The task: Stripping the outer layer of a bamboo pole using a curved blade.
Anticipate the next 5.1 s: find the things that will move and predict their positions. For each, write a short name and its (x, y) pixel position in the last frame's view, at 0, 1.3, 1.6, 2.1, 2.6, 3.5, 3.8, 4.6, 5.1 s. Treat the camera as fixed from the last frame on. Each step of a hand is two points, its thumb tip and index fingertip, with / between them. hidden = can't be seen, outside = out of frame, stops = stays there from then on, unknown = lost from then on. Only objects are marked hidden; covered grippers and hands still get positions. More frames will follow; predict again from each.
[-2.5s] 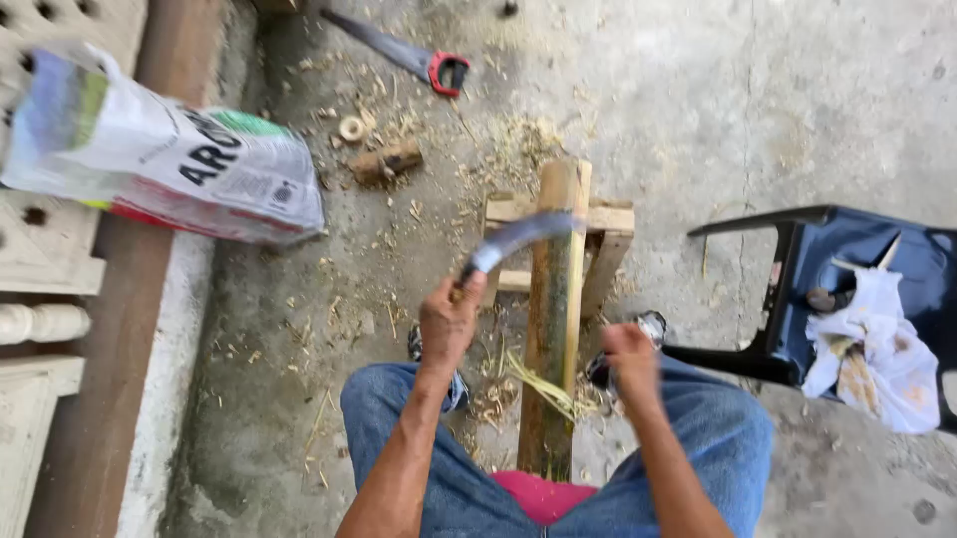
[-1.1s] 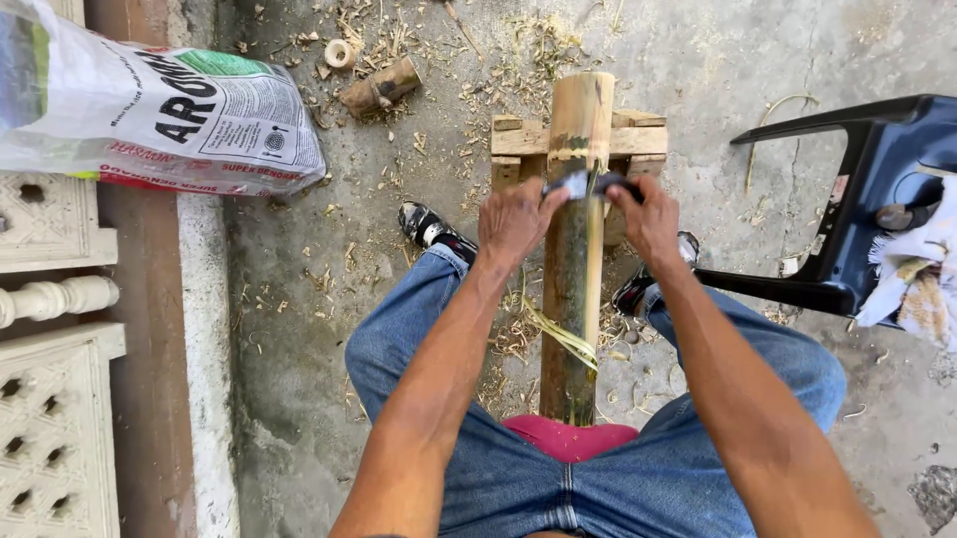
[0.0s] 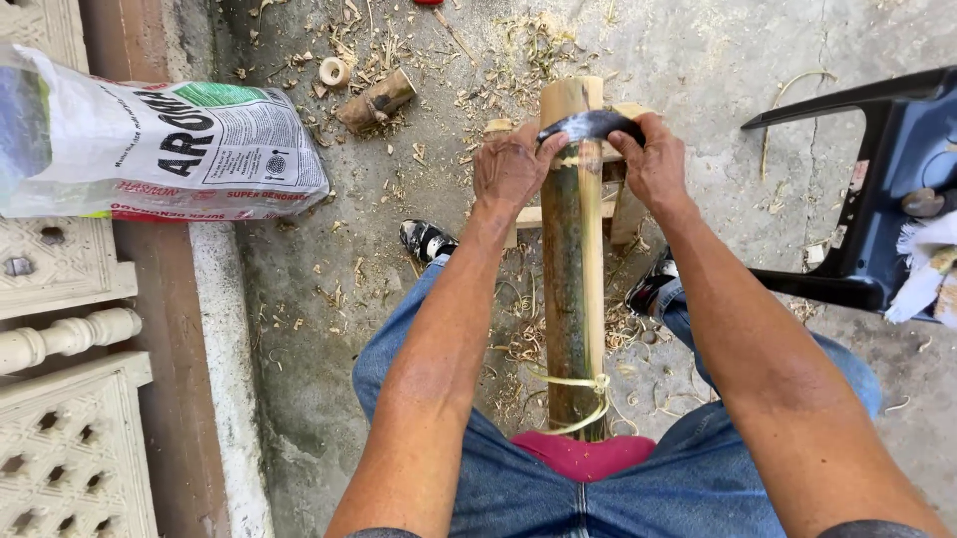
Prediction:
curved sickle blade: (580, 126) (581, 194) (586, 106) (583, 188) (578, 408) (576, 147) (580, 229) (574, 124) (573, 178)
left hand: (565, 140)/(539, 154) (566, 206)/(536, 219) (571, 122)/(545, 132) (569, 200)/(541, 213) (559, 414)/(527, 415) (559, 158)/(533, 169) (563, 244)/(532, 256) (555, 140)/(528, 161) (555, 193)/(530, 204)
right hand: (612, 136)/(625, 135) (630, 195)/(635, 195) (629, 117)/(646, 122) (625, 197)/(647, 203) (628, 409)/(642, 416) (610, 156)/(636, 156) (619, 236)/(643, 244) (612, 134)/(634, 135) (609, 189)/(630, 188)

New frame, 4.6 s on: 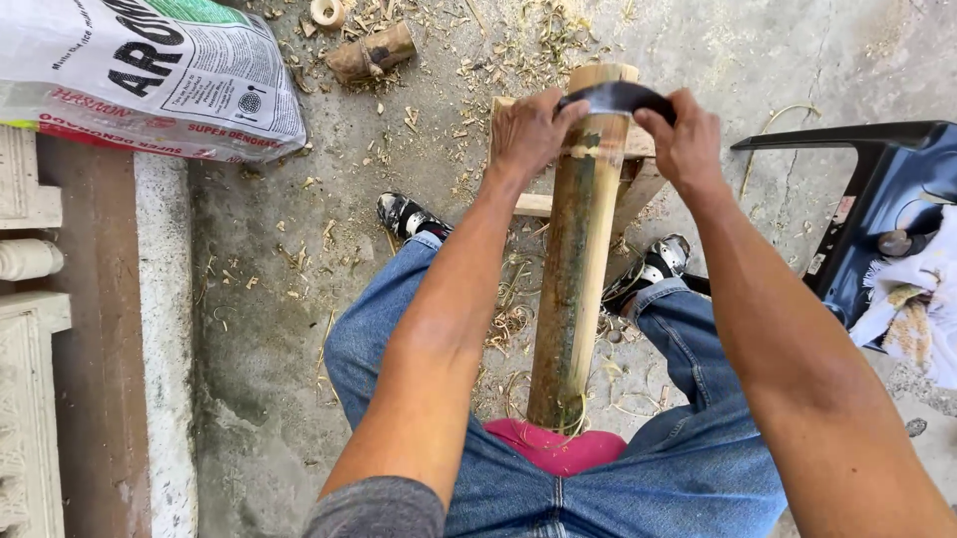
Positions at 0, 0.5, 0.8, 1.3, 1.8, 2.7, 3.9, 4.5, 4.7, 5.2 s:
curved sickle blade: (604, 97) (596, 151) (570, 317) (592, 136) (594, 120) (583, 262) (593, 216) (579, 396) (577, 312) (613, 82)
left hand: (585, 110)/(552, 129) (579, 162)/(549, 172) (562, 327)/(527, 331) (578, 148)/(550, 162) (577, 130)/(548, 147) (573, 272)/(542, 282) (580, 229)/(554, 238) (569, 396)/(538, 389) (566, 320)/(536, 321) (592, 94)/(566, 110)
right hand: (640, 114)/(658, 119) (629, 167)/(646, 170) (612, 332)/(627, 337) (639, 143)/(649, 152) (629, 131)/(648, 133) (619, 269)/(626, 266) (629, 218)/(641, 233) (617, 395)/(622, 402) (614, 329)/(626, 327) (648, 91)/(673, 103)

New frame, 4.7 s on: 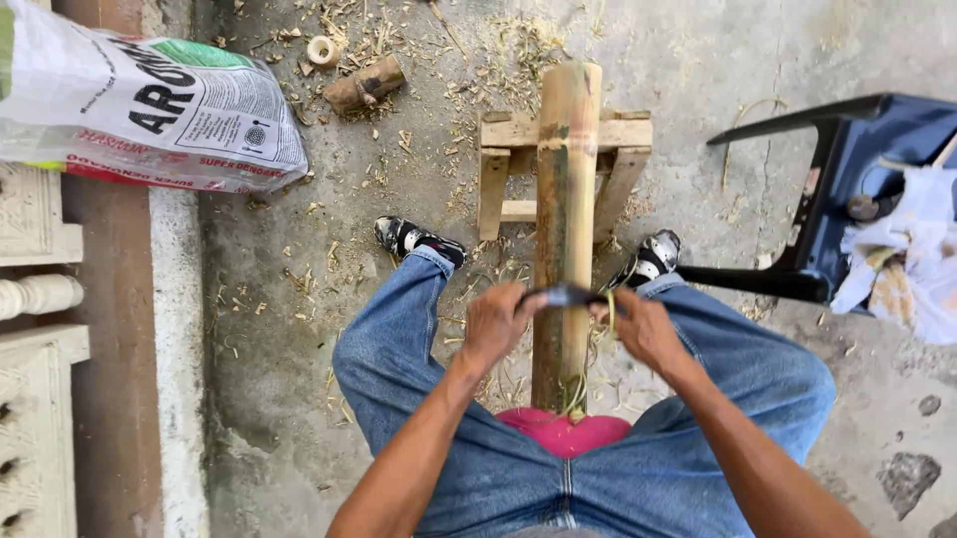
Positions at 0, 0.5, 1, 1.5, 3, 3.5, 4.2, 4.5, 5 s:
curved sickle blade: (556, 296) (568, 82) (561, 159) (548, 369) (563, 224) (556, 131) (558, 285) (567, 104) (563, 127)
left hand: (545, 300)/(518, 307) (550, 93)/(529, 111) (544, 172)/(523, 181) (532, 372)/(508, 369) (546, 228)/(524, 242) (536, 149)/(523, 154) (542, 288)/(520, 287) (547, 115)/(534, 129) (550, 137)/(527, 152)
right hand: (593, 310)/(605, 309) (600, 87)/(624, 96) (602, 165)/(619, 175) (581, 391)/(595, 396) (595, 239)/(615, 236) (583, 145)/(601, 138) (599, 304)/(601, 303) (605, 111)/(614, 112) (597, 135)/(611, 133)

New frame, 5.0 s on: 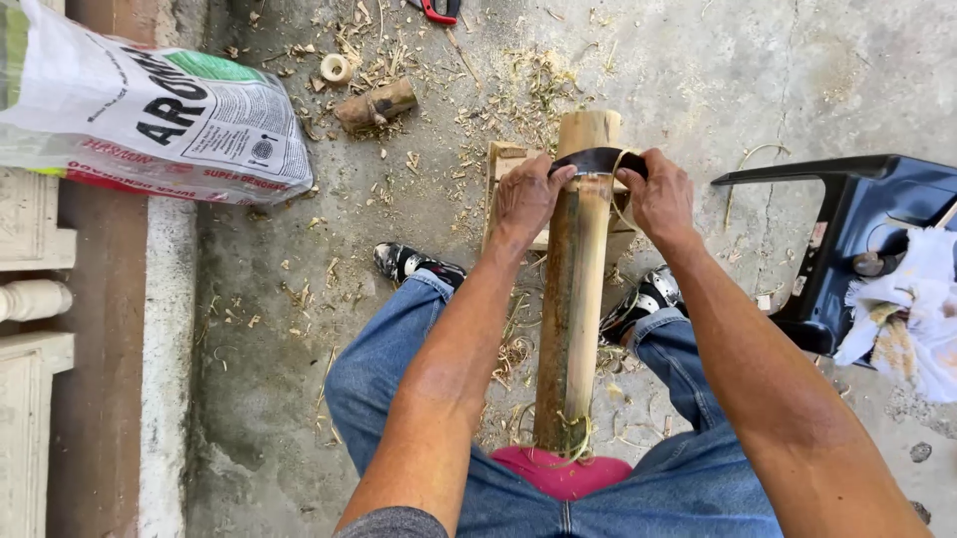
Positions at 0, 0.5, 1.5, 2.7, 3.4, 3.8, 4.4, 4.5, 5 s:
curved sickle blade: (589, 160) (579, 321) (586, 242) (594, 288) (580, 175) (582, 255) (567, 302) (579, 230) (581, 262)
left hand: (577, 170)/(551, 182) (563, 333)/(539, 338) (568, 254)/(544, 262) (580, 299)/(556, 304) (561, 190)/(545, 196) (566, 263)/(543, 271) (548, 309)/(531, 313) (564, 236)/(546, 244) (565, 271)/(546, 269)
right hand: (623, 170)/(637, 168) (612, 332)/(624, 334) (616, 252)/(636, 251) (630, 295)/(641, 302) (613, 181)/(633, 182) (617, 262)/(641, 273) (610, 313)/(623, 319) (620, 235)/(635, 240) (619, 274)/(646, 286)

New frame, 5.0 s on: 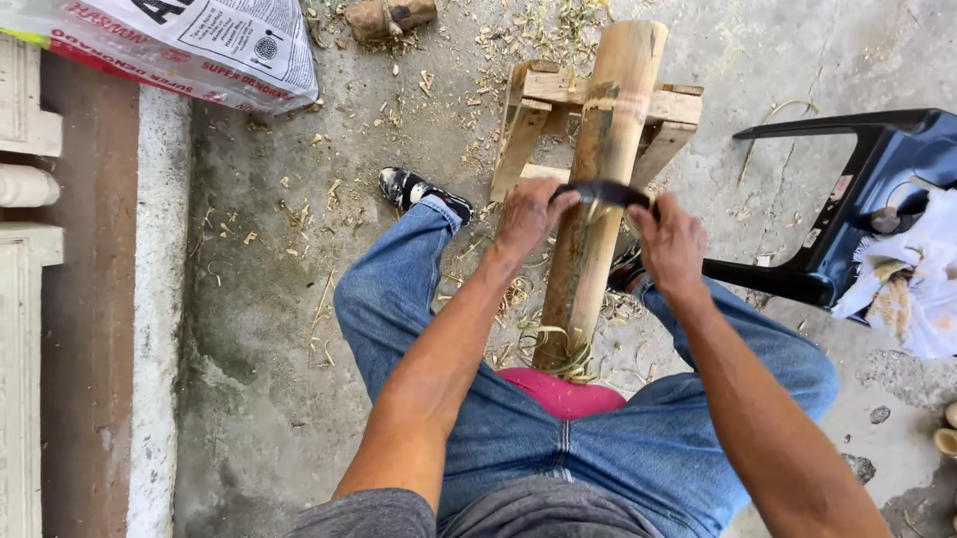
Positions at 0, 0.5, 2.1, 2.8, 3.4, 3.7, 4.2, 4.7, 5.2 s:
curved sickle blade: (595, 191) (560, 281) (580, 259) (427, 197) (436, 179) (412, 180) (497, 215) (536, 273) (548, 190)
thick bamboo pole: (595, 206) (595, 206) (595, 206) (595, 206) (595, 206) (595, 206) (595, 206) (612, 246) (597, 239)
left hand: (579, 197)/(559, 198) (545, 285)/(533, 289) (566, 269)/(543, 272) (413, 254)/(422, 274) (431, 237)/(447, 254) (431, 234)/(449, 252) (543, 247)/(535, 251) (589, 326)/(552, 319) (523, 218)/(505, 227)
right hand: (632, 205)/(656, 222) (606, 298)/(614, 306) (615, 267)/(629, 277) (600, 326)/(593, 317) unknown

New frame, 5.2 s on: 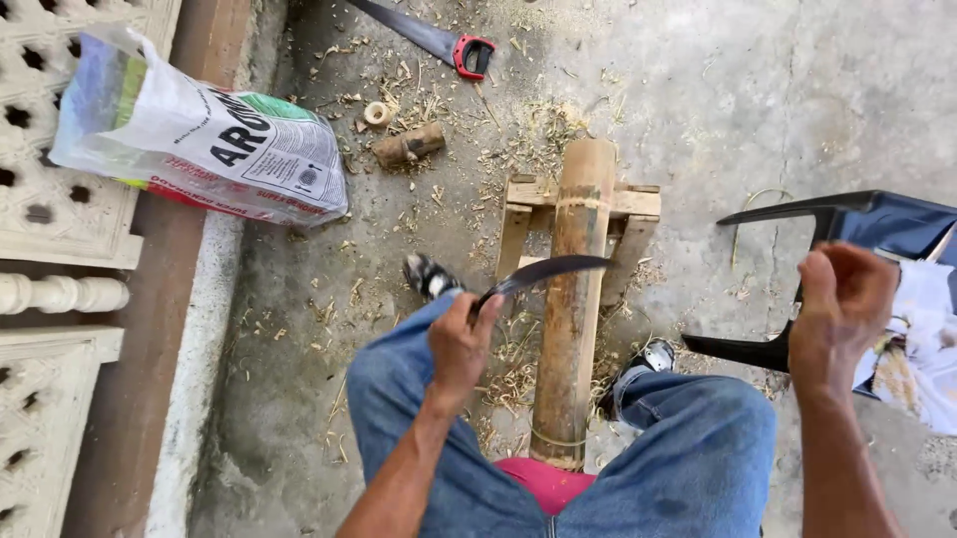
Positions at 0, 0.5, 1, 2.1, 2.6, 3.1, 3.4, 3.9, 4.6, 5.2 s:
curved sickle blade: (526, 275) (591, 182) (580, 233) (585, 178) (579, 227) (557, 465) (581, 282) (592, 203) (568, 407) (595, 196)
left hand: (505, 298)/(492, 308) (573, 196)/(553, 211) (566, 244)/(542, 252) (572, 186)/(546, 198) (569, 234)/(547, 234) (548, 452)/(514, 452) (569, 289)/(540, 302) (582, 215)/(558, 220) (558, 417)/(526, 423) (584, 206)/(565, 204)
right hand: (794, 259)/(809, 253) (621, 195)/(630, 205) (610, 242)/(627, 252) (605, 184)/(620, 187) (600, 234)/(613, 238) (585, 466)/(604, 476) (606, 289)/(614, 297) (609, 218)/(624, 220) (592, 424)/(605, 429) (616, 208)/(624, 212)

